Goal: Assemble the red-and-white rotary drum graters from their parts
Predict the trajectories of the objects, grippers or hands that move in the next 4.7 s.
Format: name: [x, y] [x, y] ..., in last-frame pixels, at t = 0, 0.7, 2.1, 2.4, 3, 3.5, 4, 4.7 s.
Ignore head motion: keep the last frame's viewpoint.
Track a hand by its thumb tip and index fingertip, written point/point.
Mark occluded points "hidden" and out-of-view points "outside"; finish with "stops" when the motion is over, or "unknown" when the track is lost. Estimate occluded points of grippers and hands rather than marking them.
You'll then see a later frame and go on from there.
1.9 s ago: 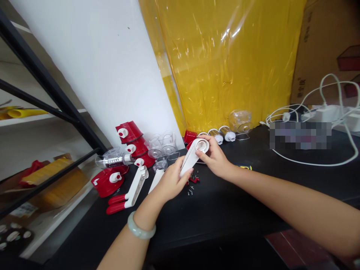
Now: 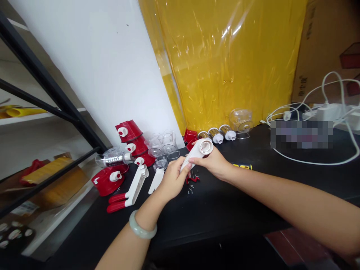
white plastic crank handle: [195, 154] [195, 152] [191, 157] [184, 153] [178, 152] [173, 153] stops
black-and-yellow screwdriver: [237, 166] [237, 166] [237, 166] [226, 165] [216, 164] [210, 153] [198, 164] [197, 164]
left hand: [191, 164]/[189, 172] [190, 166]/[191, 169] [191, 168]/[188, 171] [185, 162]/[183, 166] [182, 163]/[178, 159] [178, 162]/[175, 155] [178, 160]/[175, 155] [181, 162]/[177, 159]
right hand: [189, 161]/[194, 147] [194, 151]/[199, 143] [188, 164]/[190, 150] [196, 166]/[194, 155] [231, 170]/[224, 167] [216, 158]/[214, 151] [200, 169]/[201, 166] [199, 170]/[200, 168]

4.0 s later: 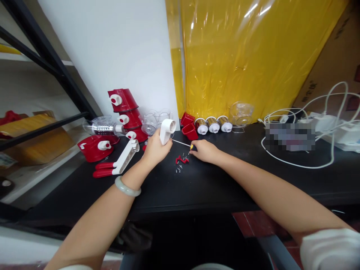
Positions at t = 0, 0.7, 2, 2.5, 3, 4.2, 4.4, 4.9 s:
white plastic crank handle: [165, 132] [166, 133] [175, 144] [178, 143] [179, 143] [176, 142] stops
black-and-yellow screwdriver: [191, 146] [189, 147] [204, 128] [204, 130] [202, 131] [195, 138] [194, 139] [197, 135]
left hand: [171, 140]/[168, 134] [174, 142]/[170, 138] [183, 147]/[178, 142] [185, 150]/[180, 144] [185, 150]/[179, 145] [182, 148]/[177, 145] stops
right hand: [191, 152]/[192, 150] [188, 154]/[190, 152] [186, 137]/[191, 138] [190, 134]/[193, 139] [188, 136]/[191, 141] [188, 138]/[186, 145] [187, 138]/[186, 145] [187, 135]/[185, 140]

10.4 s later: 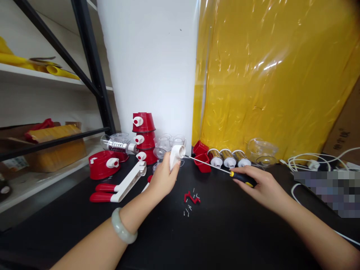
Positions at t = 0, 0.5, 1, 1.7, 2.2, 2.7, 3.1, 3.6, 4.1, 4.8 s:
black-and-yellow screwdriver: [229, 173] [230, 174] [230, 173] [229, 174] [228, 173] [227, 174] [227, 170] [228, 165] stops
right hand: [237, 180]/[231, 172] [238, 181]/[231, 173] [238, 180]/[232, 173] [237, 181]/[230, 172] [237, 180]/[231, 171] [237, 181]/[232, 172] [241, 174]/[238, 166] [249, 164]/[248, 158] [253, 158]/[247, 163] [255, 162]/[250, 162]

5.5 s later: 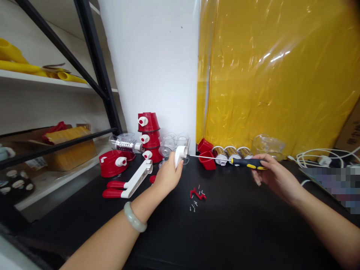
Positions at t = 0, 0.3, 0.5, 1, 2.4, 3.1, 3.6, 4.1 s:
right hand: [259, 159]/[254, 160] [257, 157]/[258, 177] [257, 156]/[250, 161] [257, 156]/[253, 173] [263, 154]/[256, 160] [261, 156]/[255, 159] [265, 154]/[254, 158] [264, 157]/[258, 155]

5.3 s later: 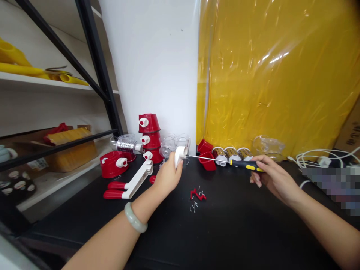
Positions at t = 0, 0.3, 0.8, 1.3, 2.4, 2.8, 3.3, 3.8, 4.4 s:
right hand: [255, 162]/[252, 163] [258, 157]/[261, 177] [268, 155]/[262, 161] [267, 155]/[260, 162] [264, 157]/[258, 158] [260, 160]/[256, 155] [260, 161]/[258, 156] [257, 158]/[253, 165] [251, 161]/[248, 169]

